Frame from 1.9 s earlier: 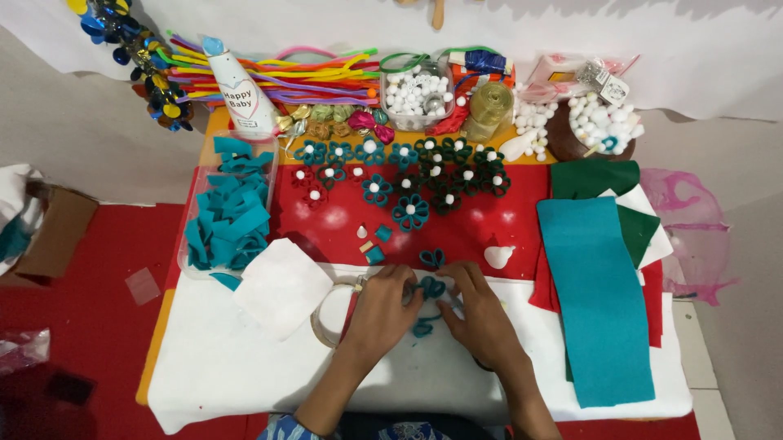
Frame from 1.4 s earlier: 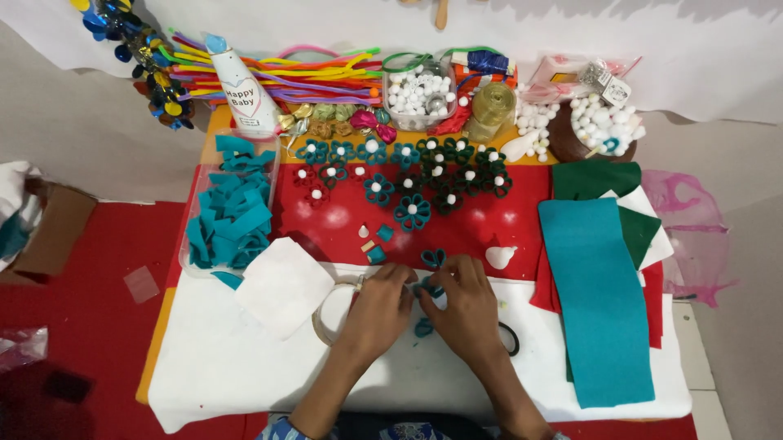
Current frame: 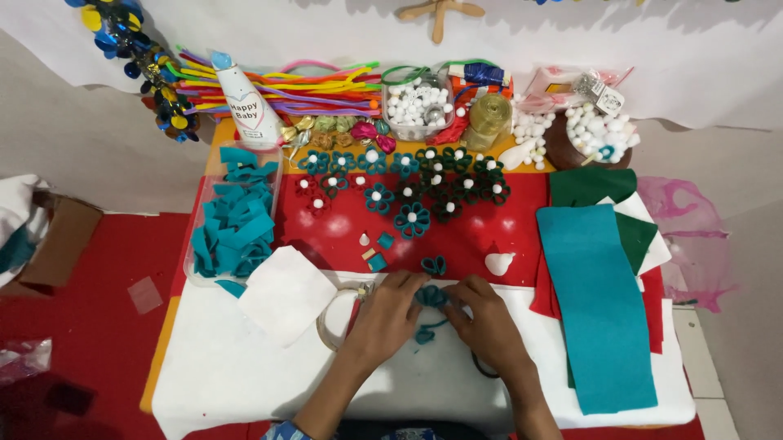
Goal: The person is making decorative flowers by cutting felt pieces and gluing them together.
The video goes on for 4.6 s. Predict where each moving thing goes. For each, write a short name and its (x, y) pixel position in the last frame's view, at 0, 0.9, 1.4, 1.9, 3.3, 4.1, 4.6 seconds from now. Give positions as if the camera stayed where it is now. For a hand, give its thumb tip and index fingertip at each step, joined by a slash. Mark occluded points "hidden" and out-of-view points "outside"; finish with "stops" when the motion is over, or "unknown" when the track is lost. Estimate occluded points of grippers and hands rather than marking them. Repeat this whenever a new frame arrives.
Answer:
small white glue bottle: (498, 263) (498, 263) (498, 263) (498, 263) (486, 296) (485, 301) (505, 287)
teal felt petal loop: (427, 265) (439, 272) (400, 279) (402, 263) stops
teal felt petal loop: (439, 265) (448, 277) (451, 299) (446, 324) (437, 296) (438, 298) (433, 292)
left hand: (410, 306)/(428, 278) (422, 298)/(434, 277) (408, 286)/(416, 263) (440, 327)/(443, 317) (435, 310)/(431, 300) (438, 309)/(434, 302) (424, 301)/(420, 298)
right hand: (445, 308)/(440, 292) (454, 295)/(451, 283) (455, 315)/(450, 309) (464, 312)/(464, 310) (503, 303)/(492, 289) (509, 305)/(498, 295) (510, 300)/(513, 278)

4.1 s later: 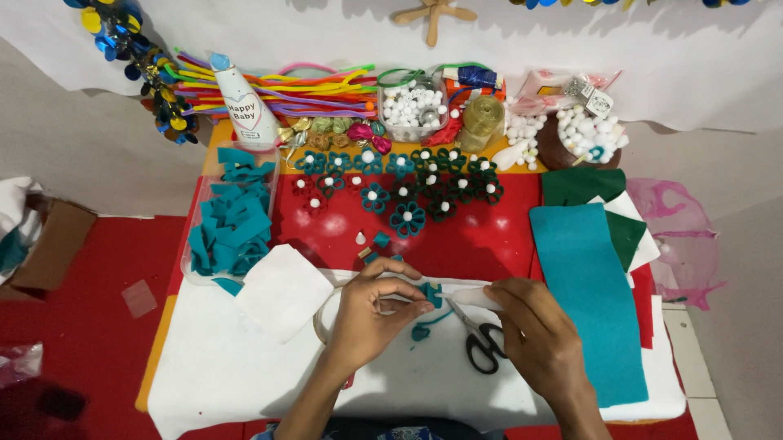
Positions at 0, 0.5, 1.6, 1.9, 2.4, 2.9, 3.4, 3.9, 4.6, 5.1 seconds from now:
small white glue bottle: (477, 297) (497, 284) (475, 309) (484, 299) (491, 249) stops
teal felt petal loop: (432, 295) (426, 289) (433, 318) (434, 311) (406, 311) (408, 305) (412, 303) (411, 301) hidden hidden
left hand: (431, 305)/(428, 299) (418, 298)/(414, 295) (419, 312)/(413, 317) (419, 309)/(414, 315) (391, 307)/(396, 312) (400, 303)/(406, 303) (401, 303)/(402, 307) (401, 297)/(399, 305) (399, 297)/(397, 303) (398, 301)/(402, 299)
right hand: (501, 302)/(489, 291) (502, 297)/(504, 275) (503, 312)/(489, 300) (495, 307)/(493, 290) (489, 254)/(496, 248) (485, 257)/(498, 249) (483, 261)/(502, 246) (498, 287)/(525, 270) (417, 302)/(413, 291) (421, 295)/(414, 296)

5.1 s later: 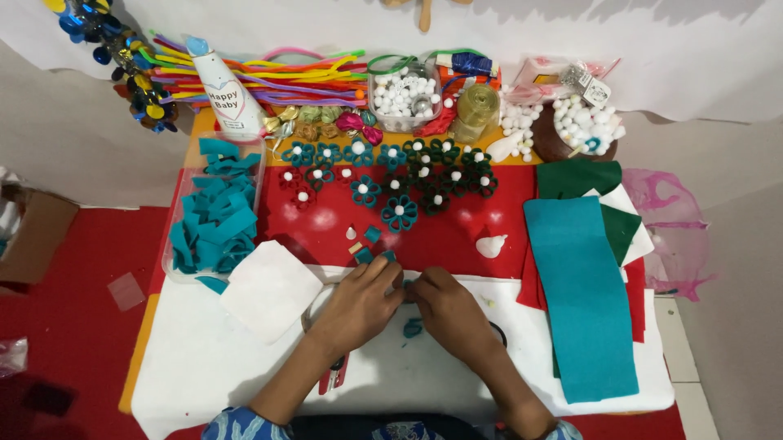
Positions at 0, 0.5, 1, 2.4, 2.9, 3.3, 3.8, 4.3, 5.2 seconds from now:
teal felt petal loop: (372, 233) (372, 233) (372, 233) (372, 233) (372, 233) (372, 233) (373, 232) (402, 250) (435, 310)
left hand: (394, 298)/(398, 296) (399, 291)/(398, 291) (400, 282)/(396, 294) (390, 304)/(398, 306) (389, 306)/(397, 295) (338, 237)/(323, 247) (367, 243)/(370, 230) (404, 261)/(402, 240) (433, 305)/(438, 301)
right hand: (417, 292)/(410, 293) (476, 280)/(475, 277) (466, 295)/(469, 288) (432, 304)/(424, 278) (431, 309)/(427, 279) (448, 305)/(452, 289) (452, 302)/(454, 289) (449, 305)/(451, 289) (447, 312)/(442, 296)

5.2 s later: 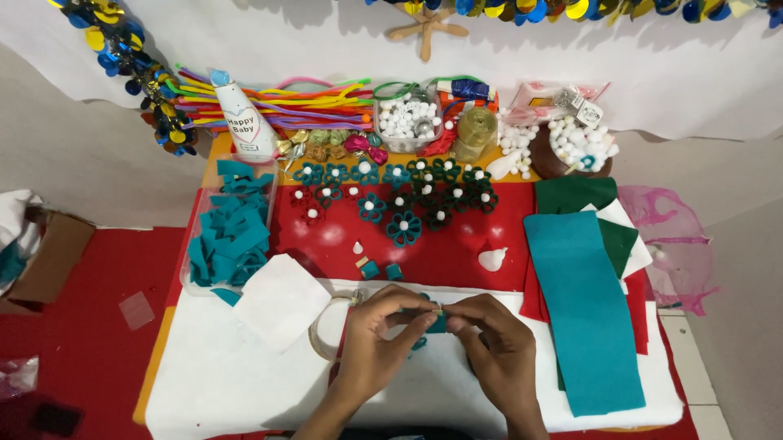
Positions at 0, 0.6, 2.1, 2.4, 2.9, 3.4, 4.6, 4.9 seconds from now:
small white glue bottle: (492, 259) (492, 259) (491, 262) (491, 272) (484, 299) (487, 293) (476, 319) (479, 319)
teal felt petal loop: (437, 320) (432, 316) (424, 302) (426, 299) (429, 295) (423, 295) (435, 332) (437, 333)
left hand: (435, 315)/(439, 310) (426, 305)/(431, 301) (417, 309)/(414, 294) (424, 309)/(419, 300) (424, 300)/(418, 285) (420, 304)/(419, 294) (422, 338)/(428, 348) (426, 342)/(430, 348)
right hand: (449, 322)/(443, 306) (440, 328)/(449, 304) (487, 268)/(497, 261) (487, 283)/(492, 266) (502, 308)/(495, 289) (499, 304)/(497, 282) (506, 318)/(489, 308) (511, 315)/(491, 310)

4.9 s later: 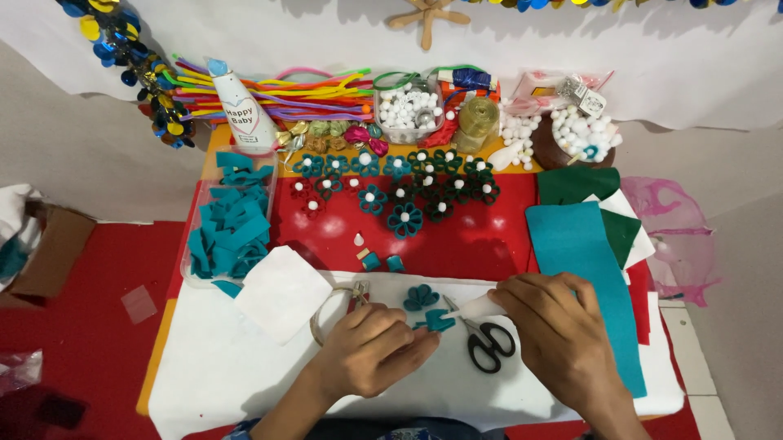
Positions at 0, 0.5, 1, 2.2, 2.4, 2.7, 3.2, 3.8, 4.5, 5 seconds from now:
small white glue bottle: (481, 307) (492, 273) (484, 252) stops
teal felt petal loop: (418, 333) (418, 333) (418, 333) (417, 392) (416, 400) (401, 387) stops
left hand: (428, 330)/(432, 336) (432, 323)/(416, 335) (422, 311)/(422, 309) (424, 344)/(420, 332) (439, 385)/(412, 352) (406, 317)/(408, 296) (414, 313)/(408, 296) (416, 303)/(408, 303) (422, 304)/(411, 301) (405, 319)/(422, 281)
right hand: (513, 303)/(493, 297) (497, 285)/(498, 263) (477, 262)/(490, 252) (452, 321)/(448, 315) (448, 327)/(441, 320) (429, 341)/(434, 324) (425, 334)/(428, 318) (431, 331)/(433, 315) (432, 319)/(430, 305) (431, 323)/(428, 310)

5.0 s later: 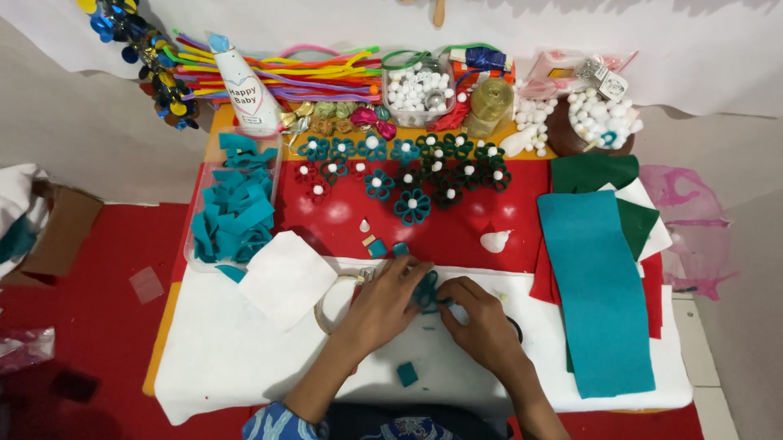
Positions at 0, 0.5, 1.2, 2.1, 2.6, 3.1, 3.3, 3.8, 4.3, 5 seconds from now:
teal felt petal loop: (407, 373) (407, 373) (407, 373) (407, 373) (407, 373) (407, 373) (407, 373) (439, 330) stops
left hand: (412, 304)/(430, 267) (421, 308)/(431, 269) (420, 307)/(432, 271) (419, 304)/(429, 269) (371, 293)/(367, 296) (386, 343)/(383, 333) (390, 340)/(394, 331) (421, 346)/(413, 336) (423, 327)/(422, 320) (442, 339)/(431, 318)
right hand: (438, 309)/(435, 296) (448, 297)/(444, 282) (442, 296)/(438, 288) (449, 299)/(442, 284) (456, 336)/(460, 325) (428, 361)/(427, 354) (422, 387)/(405, 356) (437, 344)/(443, 314) (440, 335)/(443, 319) (448, 330)/(451, 330)

